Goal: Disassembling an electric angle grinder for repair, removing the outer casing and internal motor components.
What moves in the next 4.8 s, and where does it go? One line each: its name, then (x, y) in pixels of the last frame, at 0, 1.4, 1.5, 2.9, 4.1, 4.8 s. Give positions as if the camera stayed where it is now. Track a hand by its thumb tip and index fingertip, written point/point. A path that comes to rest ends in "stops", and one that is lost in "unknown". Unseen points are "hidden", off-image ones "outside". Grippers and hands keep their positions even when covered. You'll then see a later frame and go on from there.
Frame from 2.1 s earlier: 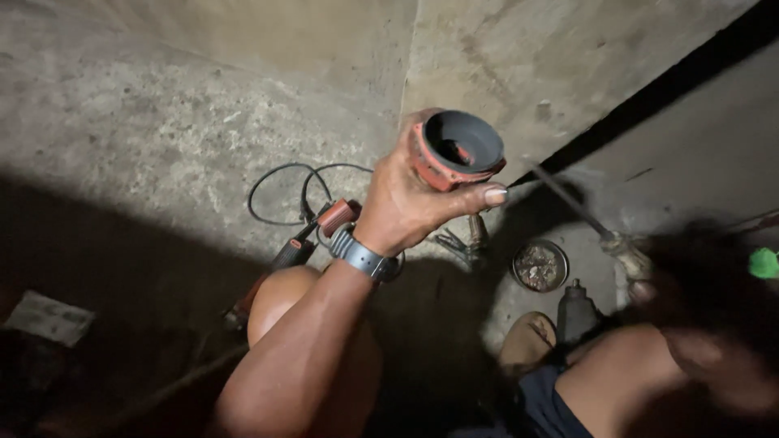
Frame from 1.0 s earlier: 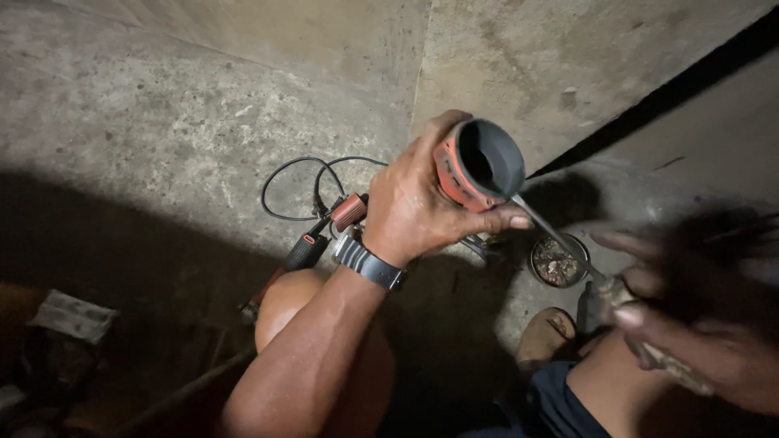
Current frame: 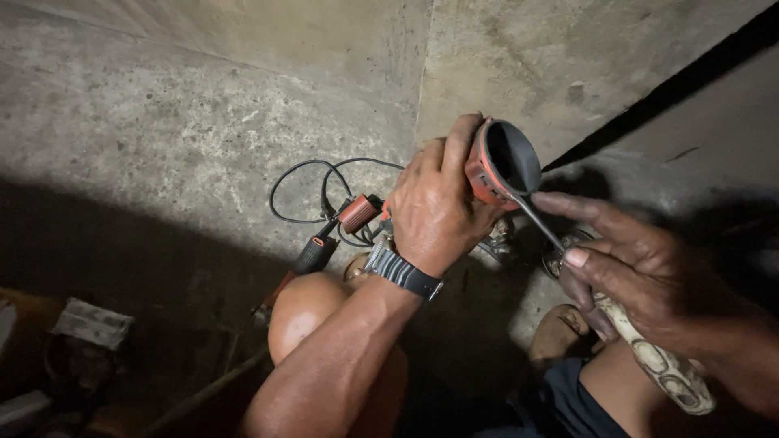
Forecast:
orange grinder motor housing: (489, 176) (505, 172) (500, 168) (495, 161) (503, 176) (487, 164)
screwdriver with cream handle: (611, 308) (542, 274) (561, 279) (618, 264) (677, 272) (543, 271)
dark gray plastic baffle ring: (511, 158) (515, 143) (510, 139) (502, 124) (517, 145) (494, 130)
left hand: (507, 201)/(476, 117) (515, 192)/(469, 115) (521, 189)/(456, 112) (523, 187)/(459, 94) (521, 212)/(480, 107) (502, 193)/(448, 100)
right hand: (579, 261)/(541, 202) (539, 200)/(544, 137) (567, 195)/(585, 126) (569, 209)/(560, 136) (598, 212)/(552, 167) (528, 185)/(529, 136)

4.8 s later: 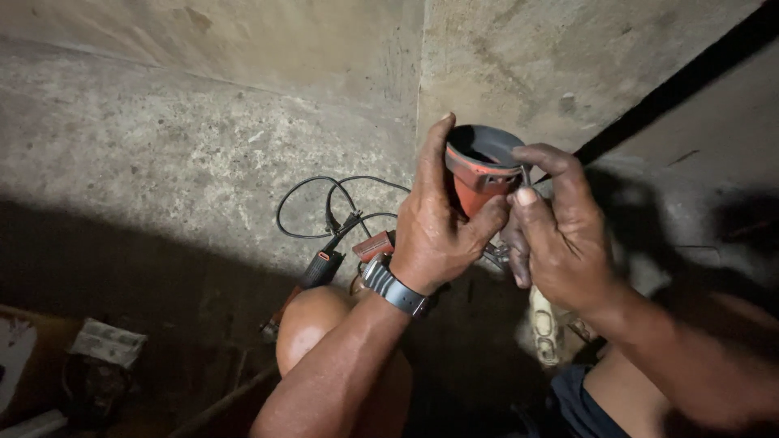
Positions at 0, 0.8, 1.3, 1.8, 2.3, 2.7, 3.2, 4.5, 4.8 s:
orange grinder motor housing: (481, 179) (492, 192) (490, 184) (487, 187) (492, 192) (497, 186) (487, 185) (480, 176) (482, 177)
screwdriver with cream handle: (538, 280) (647, 286) (594, 294) (630, 296) (646, 292) (619, 307) (606, 296) (583, 291) (556, 285)
dark gray plastic baffle ring: (486, 147) (507, 166) (504, 153) (502, 159) (510, 167) (511, 157) (499, 157) (493, 147) (491, 149)
left hand: (497, 206)/(441, 121) (508, 231)/(490, 145) (515, 221)/(477, 133) (509, 220)/(468, 130) (515, 230)/(481, 138) (510, 226)/(471, 133) (503, 217)/(460, 128) (503, 204)/(449, 122) (505, 202)/(449, 126)
right hand: (520, 198)/(520, 152) (569, 226)/(529, 185) (541, 218)/(521, 174) (554, 222)/(517, 168) (567, 229)/(519, 188) (546, 223)/(516, 187) (533, 218)/(501, 172) (522, 207)/(499, 167) (519, 210)/(512, 156)

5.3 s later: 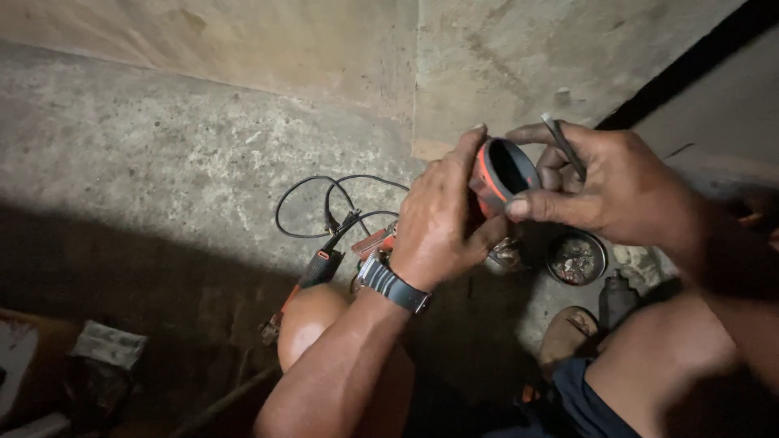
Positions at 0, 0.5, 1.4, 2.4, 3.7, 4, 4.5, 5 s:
orange grinder motor housing: (489, 185) (504, 201) (513, 214) (514, 231) (481, 174) (492, 159) (547, 169) (519, 173)
screwdriver with cream handle: (596, 201) (601, 203) (619, 222) (633, 227) (684, 213) (609, 261) (556, 283) (543, 278)
dark gray plastic baffle ring: (511, 172) (526, 188) (532, 202) (541, 226) (626, 130) (588, 200) hidden hidden
left hand: (496, 220)/(473, 130) (507, 239)/(498, 149) (507, 244)/(508, 157) (516, 273)/(511, 198) (489, 214)/(470, 130) (513, 205)/(499, 106) (553, 221)/(542, 102) (532, 223)/(524, 109)
right hand: (525, 215)/(514, 142) (532, 230)/(535, 169) (548, 244)/(535, 178) (569, 271)/(525, 198) (653, 151)/(653, 115) (628, 192)/(622, 226) (562, 230)/(552, 217) (572, 206)/(549, 209)

